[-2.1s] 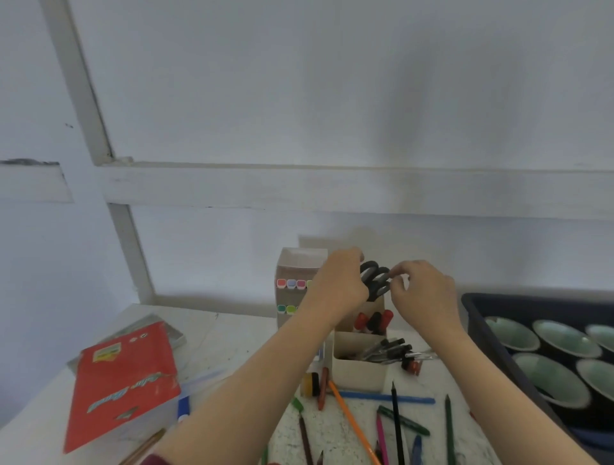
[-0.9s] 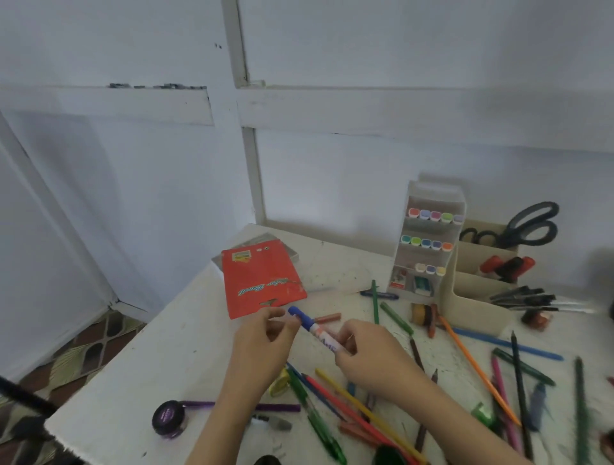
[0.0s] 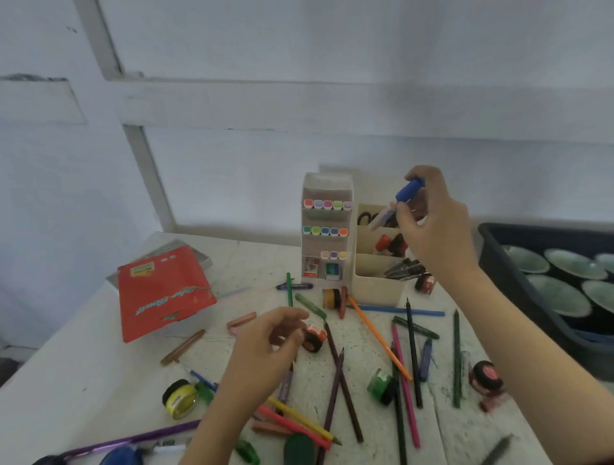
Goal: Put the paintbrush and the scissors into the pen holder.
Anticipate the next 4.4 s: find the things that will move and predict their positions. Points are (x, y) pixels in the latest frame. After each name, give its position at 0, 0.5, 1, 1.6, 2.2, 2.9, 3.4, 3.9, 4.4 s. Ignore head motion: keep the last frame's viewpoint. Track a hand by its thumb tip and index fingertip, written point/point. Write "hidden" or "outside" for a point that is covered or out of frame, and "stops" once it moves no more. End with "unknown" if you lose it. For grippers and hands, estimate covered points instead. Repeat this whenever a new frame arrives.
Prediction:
blue-capped white marker: (395, 204) (374, 242) stops
red colored-pencil box: (164, 291) (164, 291) (164, 291) (130, 266) (174, 265) (181, 280) stops
clear plastic paint box: (201, 324) (201, 324) (201, 324) (210, 299) (226, 311) (216, 330) stops
left hand: (300, 328)/(313, 316) (230, 343)/(240, 331) (177, 334)/(170, 289) (103, 278)/(116, 259) (152, 290)/(158, 271) (112, 412)/(118, 403) outside/(145, 409) (197, 454)/(179, 374) outside/(412, 399)
right hand: (398, 202)/(406, 178) (381, 234)/(374, 234) (313, 271)/(304, 254) (253, 290)/(236, 292) (252, 315)/(238, 323) (264, 383)/(264, 387) outside/(253, 429) (311, 457)/(293, 394) (428, 445)/(438, 378)

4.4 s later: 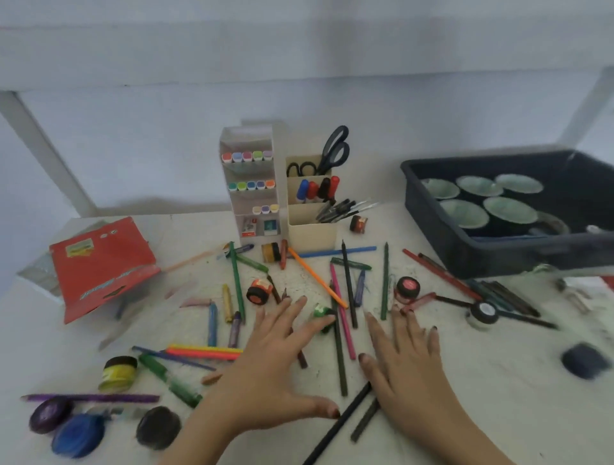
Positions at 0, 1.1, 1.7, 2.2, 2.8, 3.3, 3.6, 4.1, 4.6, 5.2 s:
thin black and silver pen: hidden (442, 274) (403, 281) (337, 210) (320, 200) (313, 209) (319, 212) (328, 213) (341, 210) (341, 210)
left hand: (347, 409)/(341, 316) (470, 330)/(424, 269) (404, 273)/(407, 242) (288, 264)/(294, 213) (216, 301)/(210, 252) (212, 302)/(205, 255) (210, 304)/(205, 258) (201, 303)/(191, 262) (231, 307)/(242, 284) (266, 340)/(272, 316)
right hand: (358, 350)/(369, 298) (476, 292)/(481, 294) (428, 299)/(426, 286) (338, 199)/(338, 178) (329, 185)/(325, 179) (315, 198)/(313, 205) (312, 208)/(323, 212) (335, 206)/(339, 207) (350, 239)/(345, 218) (380, 335)/(372, 314)

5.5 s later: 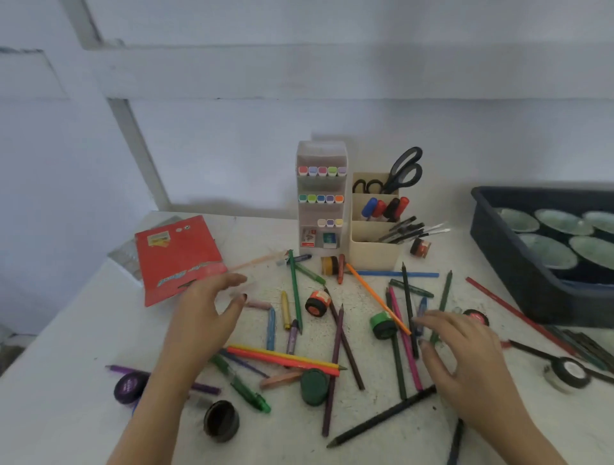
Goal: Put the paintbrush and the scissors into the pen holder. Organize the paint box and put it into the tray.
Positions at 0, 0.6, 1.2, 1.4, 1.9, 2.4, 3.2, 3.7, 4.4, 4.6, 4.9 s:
clear plastic paint box: (223, 286) (261, 253) (519, 401) (580, 451) outside outside outside outside outside stops
white paint jar with black lid: (567, 375) (567, 375) (567, 375) (567, 375) (567, 375) (567, 375) (567, 375) (567, 375) (567, 375) (567, 375) (581, 377)
left hand: (244, 296)/(248, 277) (241, 289)/(252, 279) (477, 405)/(456, 375) (490, 423)/(493, 393) (484, 449)/(513, 439) outside/(540, 439) outside/(531, 422) outside/(524, 424) outside/(517, 423) outside/(522, 425) outside/(512, 419)
right hand: (422, 347)/(409, 324) (383, 314)/(371, 297) (608, 368)/(592, 361) outside outside outside outside outside outside outside/(613, 361) (578, 384)/(553, 349)

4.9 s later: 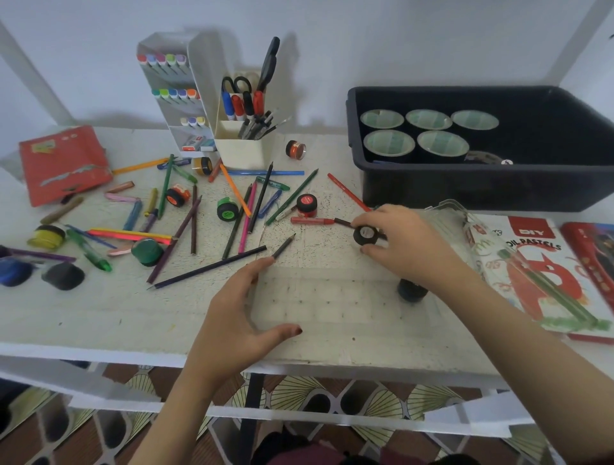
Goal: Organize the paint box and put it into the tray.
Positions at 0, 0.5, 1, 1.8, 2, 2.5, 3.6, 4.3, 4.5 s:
clear plastic paint box: (349, 303) (349, 303) (347, 303) (337, 291) (336, 291) stops
white paint jar with black lid: (365, 237) (418, 307) (419, 312) (407, 304) stops
red paint jar with black lid: (306, 204) (306, 204) (306, 204) (306, 204) (308, 205) (351, 255) (375, 278) (371, 283) (374, 276)
left hand: (302, 329)/(277, 259) (301, 330)/(278, 261) (301, 331)/(279, 262) (293, 312)/(272, 250) (291, 313)/(269, 249) (290, 312)/(269, 249) (292, 312)/(271, 251) (230, 254)/(234, 232) (214, 227)/(216, 201)
right hand: (355, 240)/(348, 216) (411, 325)/(397, 299) (414, 320)/(396, 305) (318, 212)/(303, 181) (308, 213)/(296, 189) (347, 265)/(336, 245) (368, 286)/(356, 262) (334, 253)/(334, 234) (302, 208)/(303, 188)

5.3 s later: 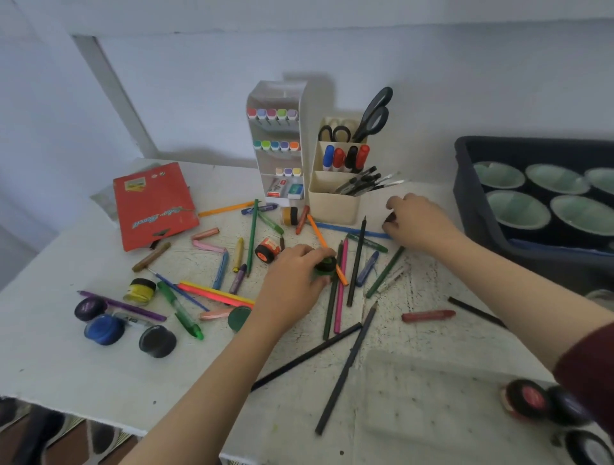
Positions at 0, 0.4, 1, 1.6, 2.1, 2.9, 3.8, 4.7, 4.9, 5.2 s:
light green paint jar with black lid: (325, 265) (349, 272) (472, 420) (470, 417) (481, 388) (485, 386) stops
red-brown paint jar with black lid: (391, 221) (424, 267) (551, 440) (544, 449) (549, 453) hidden hidden hidden hidden (551, 453)
dark green paint jar with teal label: (239, 319) (239, 319) (239, 319) (239, 319) (239, 319) (239, 319) (243, 320) (380, 366) (424, 385) (464, 418)
orange paint jar with black lid: (267, 250) (267, 250) (267, 250) (267, 250) (267, 250) (267, 250) (267, 253) (468, 395) (501, 435) (513, 446)
left hand: (327, 273)/(334, 245) (358, 285)/(360, 253) (496, 453)/(494, 407) (496, 447)/(489, 406) (500, 416)/(500, 377) (429, 381)/(431, 345) (243, 327)/(250, 299) (379, 372)/(390, 348) (426, 393)/(438, 359) (428, 384)/(454, 354)
right hand: (385, 219)/(390, 207) (411, 274)/(416, 257) outside/(527, 425) (553, 464)/(526, 431) (564, 464)/(532, 429) (530, 408)/(501, 391) (270, 254)/(254, 237) (449, 405)/(458, 383) (472, 445)/(490, 423) (500, 463)/(493, 428)

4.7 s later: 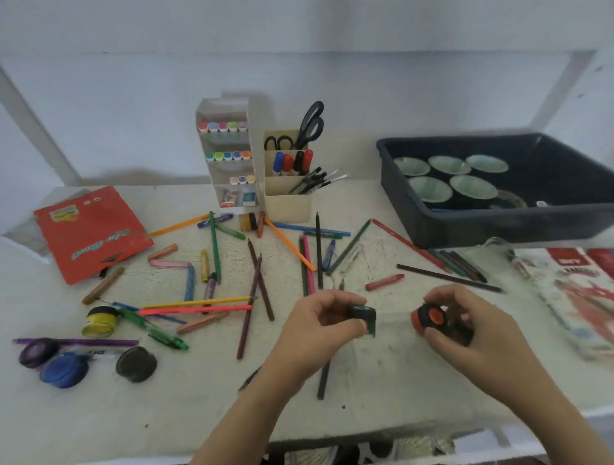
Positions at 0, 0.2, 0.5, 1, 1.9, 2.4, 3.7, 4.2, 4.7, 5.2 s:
dark green paint jar with teal label: (363, 319) (398, 324) (430, 340) (433, 350) (429, 352) (424, 355) stops
orange paint jar with black lid: (430, 319) (454, 341) (460, 347) (457, 348) (454, 349) hidden hidden (453, 351) stops
black paint jar: (136, 363) (136, 363) (136, 363) (136, 363) (136, 363) (136, 363) (163, 326) (275, 310) (394, 335) (387, 340)
ochre paint jar with black lid: (248, 221) (248, 221) (248, 221) (248, 221) (248, 221) (248, 221) (249, 221) (302, 240) (414, 306) (417, 321)
left hand: (363, 324)/(368, 301) (401, 329)/(404, 300) (399, 326)/(413, 297) (434, 355)/(444, 327) (444, 357)/(443, 334) (301, 318)/(303, 294) (175, 325)/(160, 307) (279, 309)/(278, 294) (403, 346)/(401, 309) (395, 351)/(395, 317)
right hand: (418, 334)/(422, 311) (439, 358)/(448, 335) (460, 362)/(450, 341) (464, 354)/(451, 344) (455, 356)/(453, 338) (366, 320)/(356, 295) (244, 221)/(245, 216) (288, 253)/(288, 239) (408, 320)/(400, 302) (422, 330)/(400, 310)

